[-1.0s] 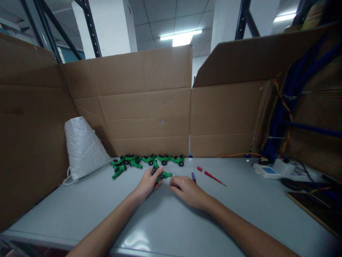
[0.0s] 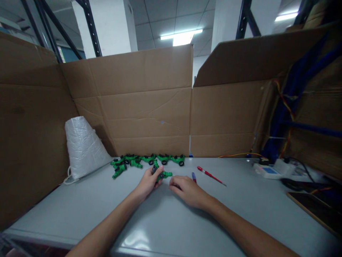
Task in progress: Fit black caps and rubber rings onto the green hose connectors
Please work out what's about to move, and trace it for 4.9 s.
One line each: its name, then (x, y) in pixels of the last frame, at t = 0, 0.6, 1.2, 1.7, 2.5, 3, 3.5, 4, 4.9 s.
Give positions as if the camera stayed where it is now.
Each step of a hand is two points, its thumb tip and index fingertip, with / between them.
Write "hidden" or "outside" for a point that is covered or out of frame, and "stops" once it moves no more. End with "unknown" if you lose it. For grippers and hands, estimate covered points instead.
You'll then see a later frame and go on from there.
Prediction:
green Y-shaped hose connector: (160, 172) (160, 173) (160, 173) (160, 173) (160, 173) (160, 172) (158, 172) (155, 168) (152, 167)
left hand: (164, 166)/(162, 176) (164, 166)/(162, 176) (164, 167)/(161, 175) (164, 166)/(161, 175) (164, 167)/(162, 175) (164, 166)/(162, 175) (161, 162)/(159, 171) (156, 160)/(157, 170) (158, 162)/(156, 164)

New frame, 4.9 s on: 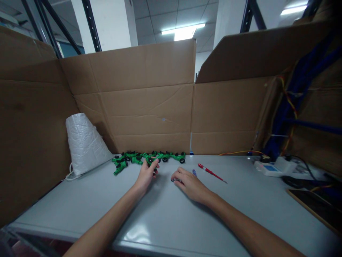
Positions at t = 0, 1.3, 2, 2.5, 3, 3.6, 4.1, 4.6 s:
green Y-shaped hose connector: (153, 163) (153, 163) (156, 163) (159, 165) (160, 165) (160, 166) (161, 166) (163, 169)
left hand: (159, 159)/(157, 160) (161, 159)/(158, 161) (163, 161)/(161, 163) (165, 165)/(163, 167) (166, 165)/(163, 167) (167, 165)/(164, 167) (167, 166)/(164, 167) (171, 170)/(168, 172)
right hand: (176, 181)/(172, 182) (178, 181)/(175, 181) (178, 177)/(177, 178) (176, 177)/(175, 180) (177, 174)/(175, 177) (175, 174)/(175, 177) (175, 173)/(175, 177) (177, 170)/(177, 173)

